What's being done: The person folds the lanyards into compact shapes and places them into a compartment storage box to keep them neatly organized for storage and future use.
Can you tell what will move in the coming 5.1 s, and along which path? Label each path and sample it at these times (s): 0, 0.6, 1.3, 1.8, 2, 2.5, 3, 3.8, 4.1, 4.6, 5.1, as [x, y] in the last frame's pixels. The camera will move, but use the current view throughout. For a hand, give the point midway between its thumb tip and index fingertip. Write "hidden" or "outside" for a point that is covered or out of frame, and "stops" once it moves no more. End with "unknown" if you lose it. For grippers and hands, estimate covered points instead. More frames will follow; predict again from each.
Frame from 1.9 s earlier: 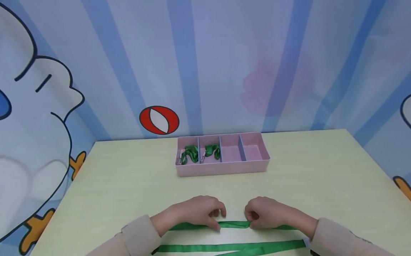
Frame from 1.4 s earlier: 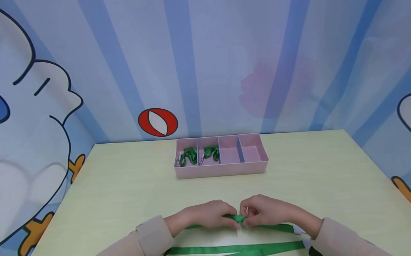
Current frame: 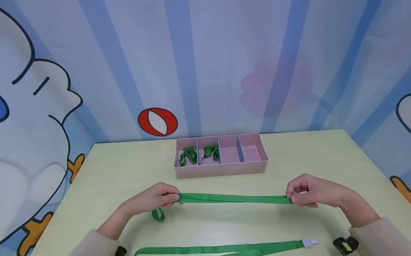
green lanyard with white clip: [232, 198] [230, 193] [224, 193] [221, 194] [223, 188] [223, 183] [227, 180] [235, 183] [237, 180] [235, 190] [234, 197]
left hand: [181, 195] [164, 187] [142, 183] [127, 181] [132, 178] [141, 175] [149, 176] [158, 180] [158, 179] [166, 174] [178, 168]
right hand: [284, 194] [299, 187] [303, 191] [301, 192] [300, 187] [296, 183] [300, 179] [306, 173] [309, 169] [300, 163] [288, 161]

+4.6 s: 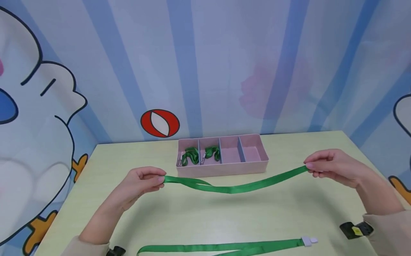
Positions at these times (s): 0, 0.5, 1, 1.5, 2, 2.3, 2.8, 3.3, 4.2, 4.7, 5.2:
green lanyard with white clip: [236, 189] [235, 196] [236, 199] [236, 197] [235, 191] [242, 190] [239, 188] [236, 179] [230, 178] [231, 189] [229, 170]
left hand: [168, 173] [180, 167] [197, 163] [217, 164] [232, 165] [237, 167] [238, 166] [230, 154] [199, 158] [203, 165] [193, 156]
right hand: [299, 162] [287, 161] [272, 161] [252, 163] [238, 160] [239, 153] [236, 158] [239, 169] [257, 185] [262, 206] [266, 176]

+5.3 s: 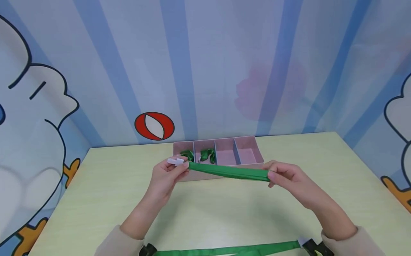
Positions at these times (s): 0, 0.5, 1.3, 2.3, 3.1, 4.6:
green lanyard with white clip: [225, 171] [224, 168] [224, 168] [234, 173] [238, 186] [232, 172]
left hand: [187, 158] [189, 163] [190, 163] [203, 163] [219, 167] [226, 168]
right hand: [263, 174] [262, 165] [262, 160] [268, 165] [253, 168] [230, 172]

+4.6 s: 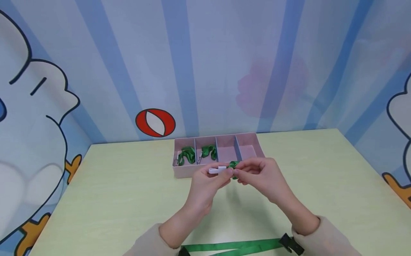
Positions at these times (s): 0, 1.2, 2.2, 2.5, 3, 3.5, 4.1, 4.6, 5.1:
green lanyard with white clip: [233, 169] [235, 168] [233, 179] [238, 180] [237, 173] [240, 170] [232, 170] [231, 174] [233, 171]
left hand: [228, 164] [219, 164] [221, 169] [221, 170] [219, 169] [225, 170] [215, 164] [216, 170] [222, 169]
right hand: [232, 168] [243, 163] [246, 180] [256, 179] [250, 176] [253, 154] [250, 173] [250, 171] [247, 165]

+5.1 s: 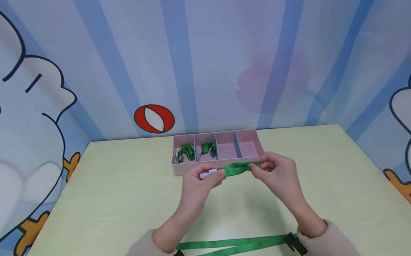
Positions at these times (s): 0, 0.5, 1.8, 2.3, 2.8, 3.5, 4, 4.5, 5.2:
green lanyard with white clip: [233, 169] [236, 169] [237, 170] [237, 173] [238, 173] [237, 175] [237, 179] [235, 181] [237, 175]
left hand: [221, 167] [227, 166] [233, 170] [230, 167] [231, 169] [230, 171] [230, 174] [231, 178] [231, 174]
right hand: [247, 163] [249, 164] [238, 165] [235, 168] [240, 170] [239, 168] [239, 171] [236, 173] [240, 165]

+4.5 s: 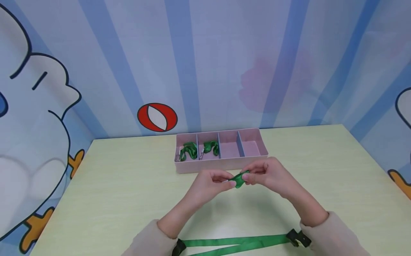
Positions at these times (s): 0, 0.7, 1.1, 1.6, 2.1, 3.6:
green lanyard with white clip: [238, 180] [240, 174] [237, 169] [234, 164] [233, 154] hidden
left hand: [234, 177] [234, 173] [231, 168] [228, 164] [228, 156] unknown
right hand: [239, 172] [242, 164] [259, 143] stops

